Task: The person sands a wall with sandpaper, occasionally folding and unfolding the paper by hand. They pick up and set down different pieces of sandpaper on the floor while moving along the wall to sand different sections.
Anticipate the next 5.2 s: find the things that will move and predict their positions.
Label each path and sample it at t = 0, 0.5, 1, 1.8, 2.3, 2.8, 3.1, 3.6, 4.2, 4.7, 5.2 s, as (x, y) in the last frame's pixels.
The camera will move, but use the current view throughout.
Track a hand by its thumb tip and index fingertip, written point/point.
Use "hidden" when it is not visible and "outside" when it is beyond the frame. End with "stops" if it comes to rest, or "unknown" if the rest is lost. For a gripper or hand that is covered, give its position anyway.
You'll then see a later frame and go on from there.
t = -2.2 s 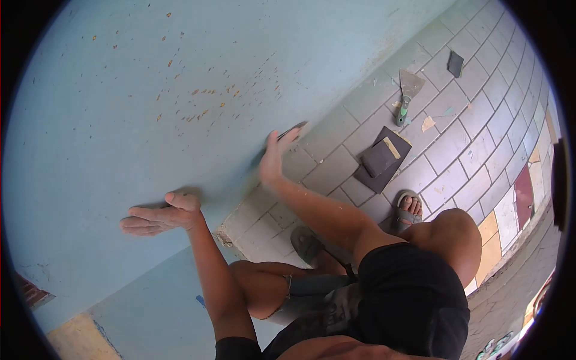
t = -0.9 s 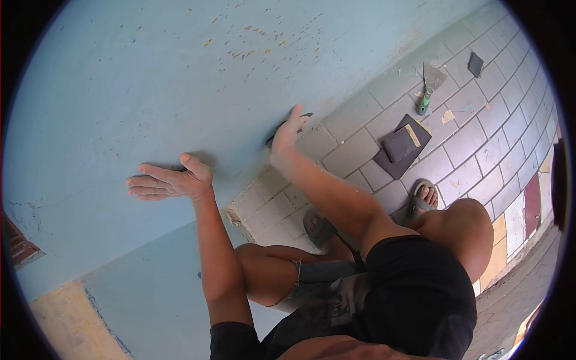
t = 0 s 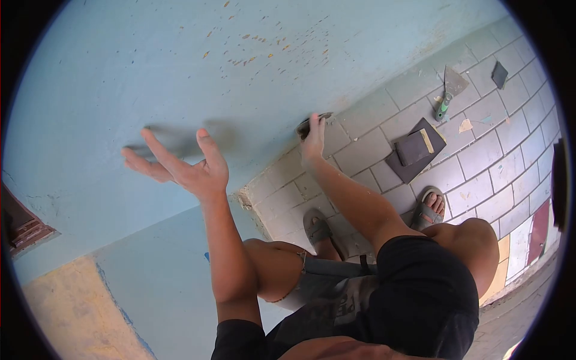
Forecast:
folded dark gray sandpaper: (311, 124) (297, 114) (327, 107) (339, 82) (329, 74) (314, 73) (298, 72) (315, 58) (345, 40) (345, 70) (336, 66)
left hand: (198, 129)/(140, 132) (214, 159)/(155, 156) (191, 173)/(148, 163) (160, 187)/(125, 193) (132, 209)/(109, 212) (161, 179)/(122, 194) (156, 174)/(122, 192) unknown
right hand: (309, 118)/(319, 118) (297, 108)/(315, 112) (314, 100)/(335, 108) (313, 84)/(346, 81) (283, 80)/(333, 69) (262, 91)/(315, 68) (255, 93)/(307, 61) (247, 90)/(307, 62) (283, 55)/(342, 39) (298, 84)/(340, 74) (291, 76)/(337, 65)

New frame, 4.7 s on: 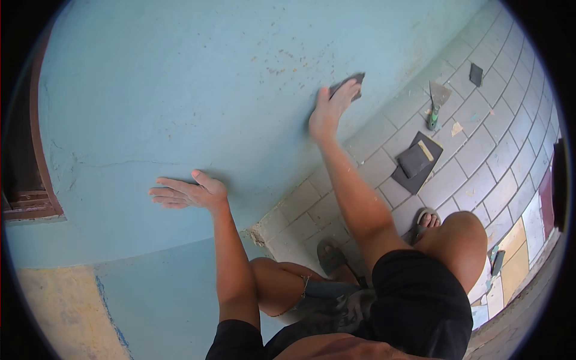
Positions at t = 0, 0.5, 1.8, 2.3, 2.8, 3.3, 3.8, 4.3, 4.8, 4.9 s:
folded dark gray sandpaper: (347, 89) (340, 85) (351, 85) (363, 76) (363, 73) (364, 69) (316, 113) (322, 72) (339, 44) (289, 68)
left hand: (193, 171)/(157, 179) (190, 172)/(156, 180) (202, 174)/(166, 179) (205, 175)/(169, 179) (206, 175)/(170, 179) (206, 174)/(170, 179) (206, 173)/(168, 176) (203, 170)/(157, 169) (210, 178)/(165, 167) (214, 177)/(171, 162)
right hand: (311, 103)/(343, 95) (306, 95)/(340, 87) (318, 89)/(353, 87) (332, 75)/(362, 78) unknown

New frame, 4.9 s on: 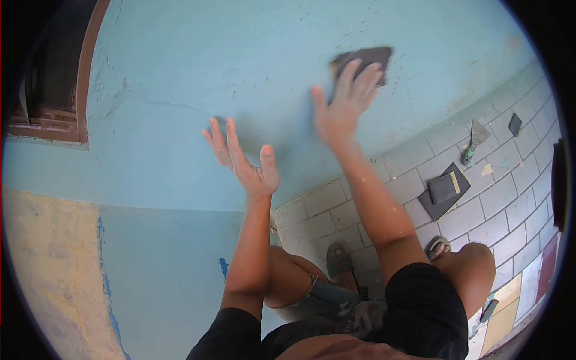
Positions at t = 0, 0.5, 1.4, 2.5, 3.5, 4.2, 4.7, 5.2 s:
folded dark gray sandpaper: (362, 67) (328, 105) (434, 28) (371, 94) (307, 132) (275, 156) (282, 151) (294, 148)
left hand: (269, 145)/(227, 118) (260, 134)/(219, 117) (323, 9)/outside (305, 112)/(317, 85) (309, 141)/(272, 113) (251, 147)/(256, 142) (259, 147)/(264, 155) (272, 128)/(273, 122)
right hand: (309, 100)/(344, 72) (293, 138)/(327, 106) (380, 21)/(425, 20) (344, 93)/(384, 83) (320, 116)/(321, 103) (284, 141)/(281, 136) (282, 140)/(294, 113) (298, 172)/(287, 140)

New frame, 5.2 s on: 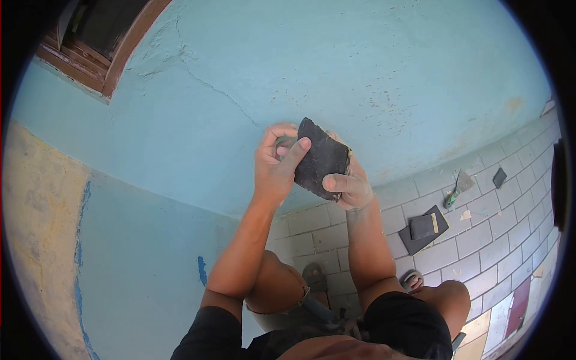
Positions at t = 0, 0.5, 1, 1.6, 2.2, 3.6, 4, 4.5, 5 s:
folded dark gray sandpaper: (320, 159) (344, 40) (311, 26) (298, 92) (251, 7) (218, 7) (265, 43) (263, 40) (264, 54)
left hand: (304, 138)/(303, 134) (156, 84)/(157, 75) (172, 104)/(165, 101) (177, 108)/(174, 101) (172, 112)/(171, 105) (168, 110)/(165, 103) (175, 109)/(172, 104) (171, 112)/(172, 104) (174, 107)/(171, 100)
right hand: (327, 177)/(318, 151) (309, 61)/(327, 32) (292, 55)/(312, 19) (286, 99)/(305, 63) (245, 49)/outside (216, 68)/outside (243, 78)/(277, 19) (241, 79)/(278, 22) (246, 95)/(259, 32)

